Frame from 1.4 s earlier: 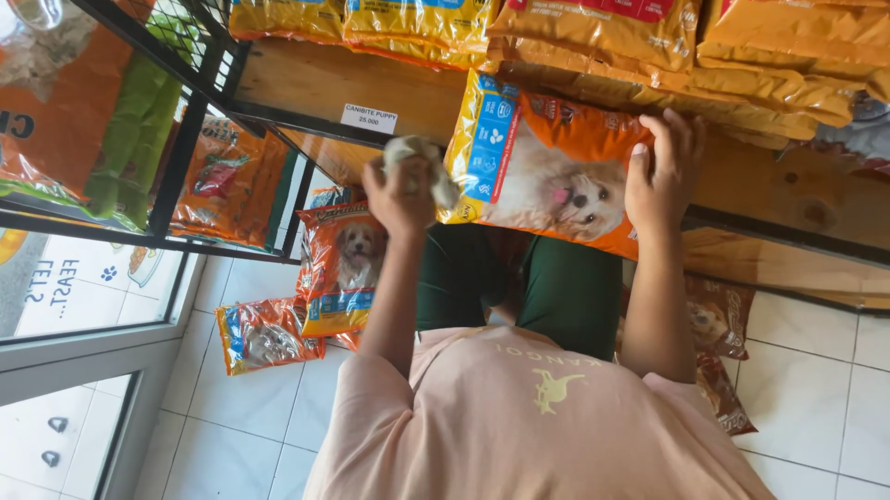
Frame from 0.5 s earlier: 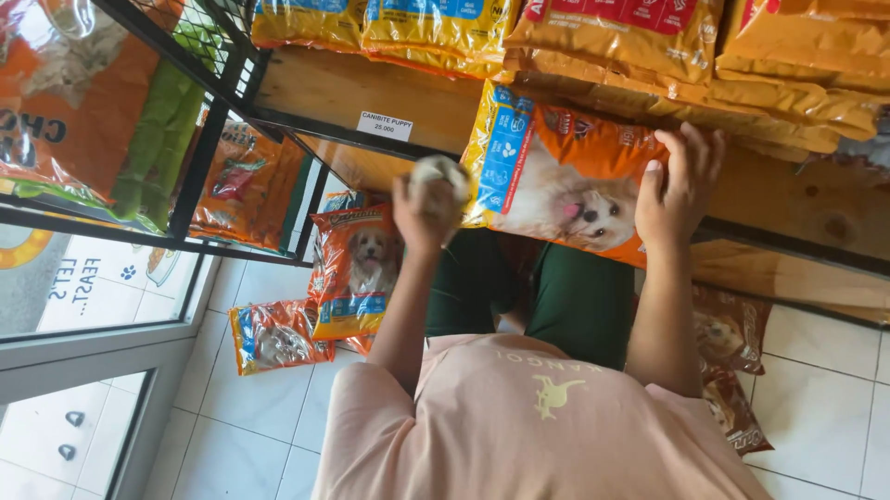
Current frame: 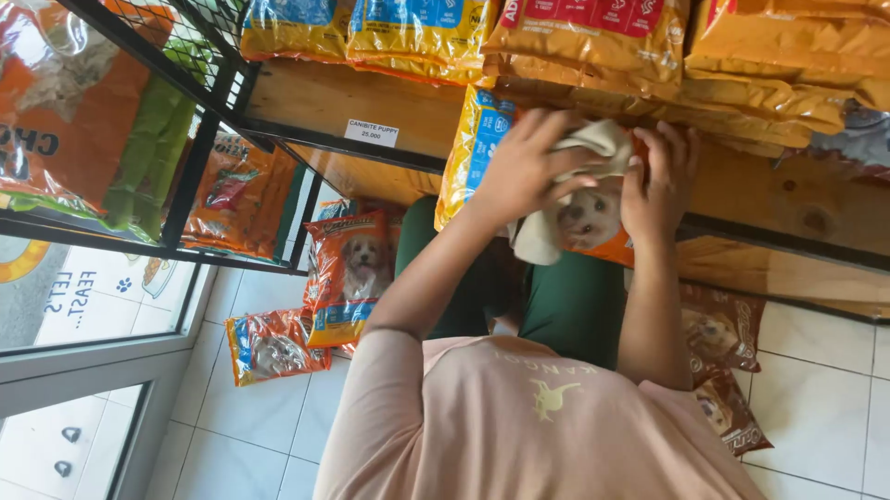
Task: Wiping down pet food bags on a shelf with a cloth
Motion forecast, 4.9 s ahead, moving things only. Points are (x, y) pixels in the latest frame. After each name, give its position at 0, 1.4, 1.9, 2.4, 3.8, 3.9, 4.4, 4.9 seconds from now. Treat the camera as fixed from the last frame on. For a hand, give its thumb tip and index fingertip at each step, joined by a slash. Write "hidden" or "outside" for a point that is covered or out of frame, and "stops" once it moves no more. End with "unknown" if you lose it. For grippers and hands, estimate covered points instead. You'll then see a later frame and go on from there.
beige cloth: (573, 174) (454, 146) (591, 164) (630, 167) (667, 203) (675, 233) (639, 272) (618, 278)
left hand: (599, 181)/(595, 158) (456, 160)/(448, 160) (574, 167)/(566, 141) (587, 176)/(569, 78) (531, 123)/(523, 111) (533, 124)/(525, 112) (536, 125)/(527, 112) (401, 173)/(418, 145)
right hand: (631, 161)/(635, 131) (622, 161)/(622, 134) (611, 159)/(620, 128) (606, 166)/(617, 124) (713, 207)/(714, 184) (710, 254)/(727, 221) (645, 234)/(690, 198) (622, 224)/(652, 202)

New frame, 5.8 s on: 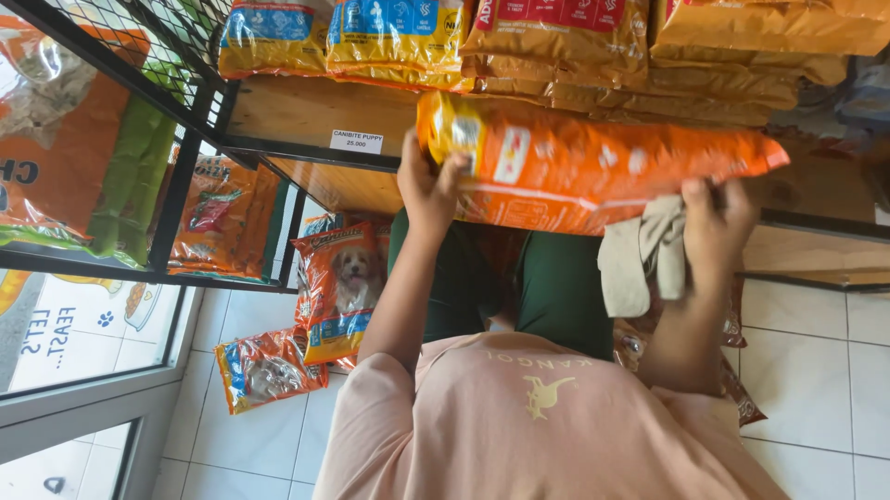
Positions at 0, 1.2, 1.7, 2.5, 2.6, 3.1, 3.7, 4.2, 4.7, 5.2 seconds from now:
orange puppy food bag: (584, 164) (556, 166) (552, 167) (551, 171) (549, 169) (545, 172) stops
beige cloth: (642, 253) (646, 234) (572, 124) (694, 146) (669, 167) (644, 162) (544, 168) (569, 144) (538, 98) (409, 105)
left hand: (467, 154)/(443, 124) (540, 158)/(539, 109) (561, 164)/(535, 112) (541, 160)/(535, 113) (541, 158)/(536, 112) (557, 161)/(533, 110) (527, 178)/(536, 164) (537, 164)/(530, 117) (533, 148)/(522, 114) (401, 128)/(381, 126)
right hand: (686, 184)/(694, 190) (684, 167)/(692, 150) (542, 153)/(557, 136) (715, 170)/(724, 154) (702, 193)/(706, 183) (685, 183)/(703, 159) (674, 156)/(646, 98) (608, 160)/(612, 123) (605, 151)/(605, 126) (605, 144)/(603, 127)

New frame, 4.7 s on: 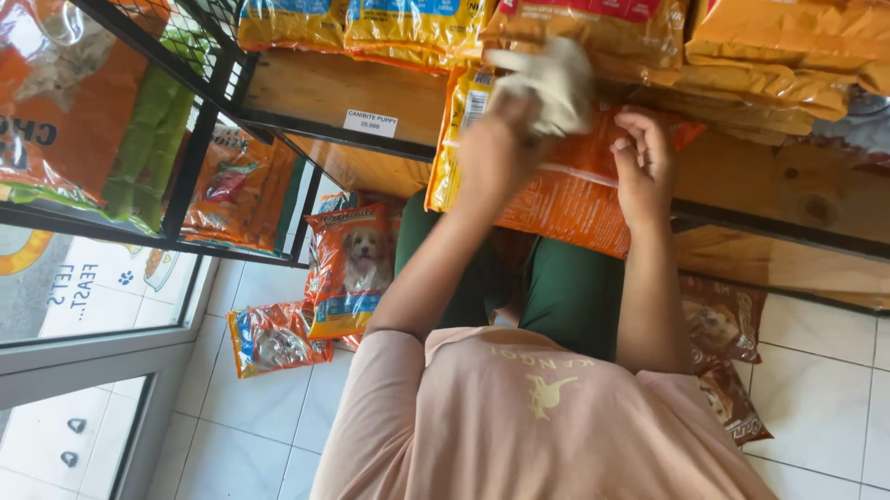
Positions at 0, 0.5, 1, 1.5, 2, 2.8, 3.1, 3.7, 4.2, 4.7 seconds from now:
beige cloth: (552, 86) (419, 86) (445, 120) (416, 136) (412, 146) (464, 96) (486, 108) (672, 145) (539, 140) (667, 157)
left hand: (543, 138)/(534, 102) (409, 109)/(389, 106) (430, 158)/(414, 131) (413, 175)/(403, 154) (420, 168)/(405, 157) (438, 121)/(439, 92) (491, 144)/(465, 109) (506, 122)/(511, 81) (510, 122)/(504, 83) (509, 115)/(506, 79)
right hand: (619, 146)/(621, 120) (619, 139)/(618, 121) (616, 144)/(614, 127) (618, 147)/(615, 132) (620, 146)/(617, 131) (612, 150)/(611, 131) (606, 173)/(605, 127) (682, 158)/(695, 126) (514, 191)/(509, 146) (617, 176)/(641, 151)

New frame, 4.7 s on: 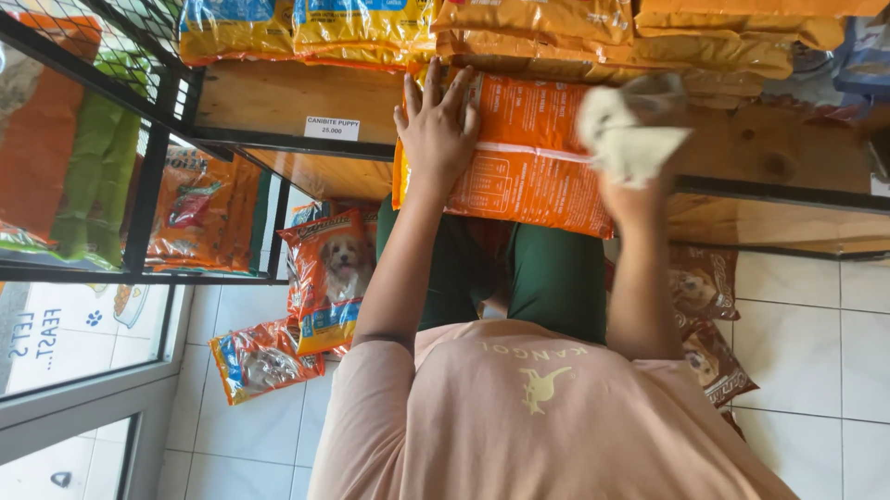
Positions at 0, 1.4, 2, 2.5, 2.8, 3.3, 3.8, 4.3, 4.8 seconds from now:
beige cloth: (633, 129) (612, 192) (697, 234) (599, 186) (692, 171) (505, 169) (572, 147) (565, 171) (607, 238)
right hand: (587, 153)/(608, 125) (572, 198)/(589, 173) (693, 224)/(711, 205) (585, 171)/(608, 160) (705, 168)/(717, 128) (504, 199)/(484, 160) (521, 172)/(516, 139) (531, 199)/(525, 183) (614, 250)/(606, 237)

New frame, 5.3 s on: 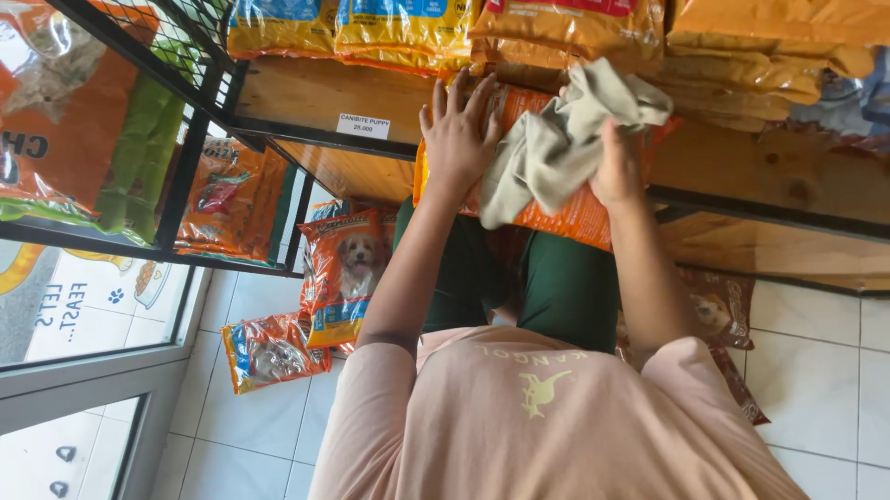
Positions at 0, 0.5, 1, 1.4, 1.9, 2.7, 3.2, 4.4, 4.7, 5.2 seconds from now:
orange puppy food bag: (540, 164) (536, 166) (536, 166) (536, 166) (543, 169) (550, 163) (551, 163) (558, 160) (553, 158) (561, 164)
beige cloth: (570, 139) (591, 162) (392, 135) (507, 124) (541, 153) (518, 187) (402, 179) (463, 115) (417, 100) (436, 133)
left hand: (496, 116)/(489, 75) (582, 173)/(603, 138) (386, 139)/(382, 118) (491, 135)/(478, 129) (557, 177)/(531, 155) (517, 193)/(509, 175) (400, 179)/(389, 168) (465, 107)/(455, 90) (402, 91)/(393, 83) (419, 128)/(407, 126)
right hand: (614, 125)/(607, 95) (609, 145)/(641, 74) (602, 139)/(632, 71) (601, 146)/(604, 102) (588, 150)/(587, 118) (584, 136)/(579, 114) stops

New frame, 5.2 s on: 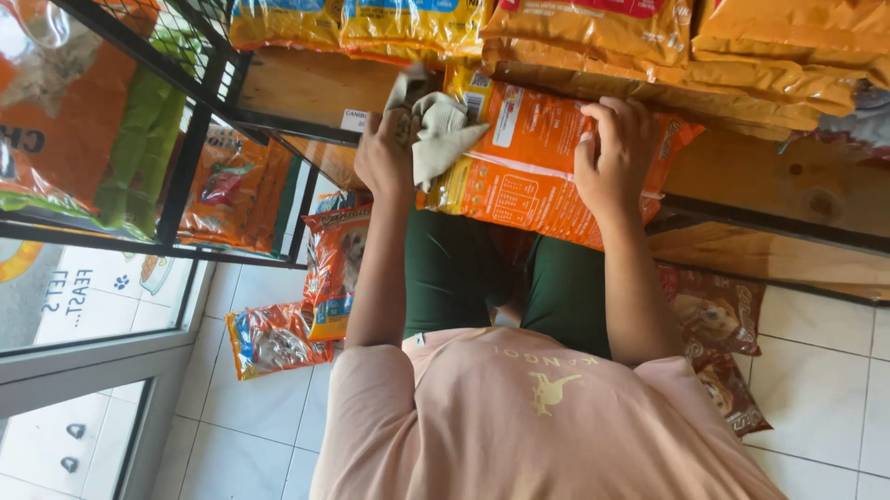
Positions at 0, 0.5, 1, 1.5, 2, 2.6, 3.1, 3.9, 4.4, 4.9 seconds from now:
orange puppy food bag: (559, 162) (561, 158) (561, 159) (552, 159) (549, 159) (615, 162) (563, 137) (549, 157) (550, 154) (549, 161)
beige cloth: (434, 128) (434, 139) (411, 162) (387, 248) (494, 246) (514, 213) (528, 207) (553, 225) (495, 184) (501, 122)
left hand: (417, 123)/(404, 120) (418, 145)/(408, 142) (394, 156)/(385, 152) (397, 234)/(411, 218) (461, 201)/(464, 193) (570, 282)/(543, 250) (612, 215)/(604, 174) (603, 238)/(591, 170) (472, 128)/(463, 124) (511, 120)/(507, 94)
right hand: (584, 136)/(581, 110) (587, 134)/(584, 109) (585, 138)/(582, 113) (582, 136)/(580, 113) (583, 136)/(577, 112) (625, 176)/(675, 112) (620, 177)/(612, 150) (632, 219)/(602, 217) (628, 222)/(589, 221) (621, 228)/(594, 211)

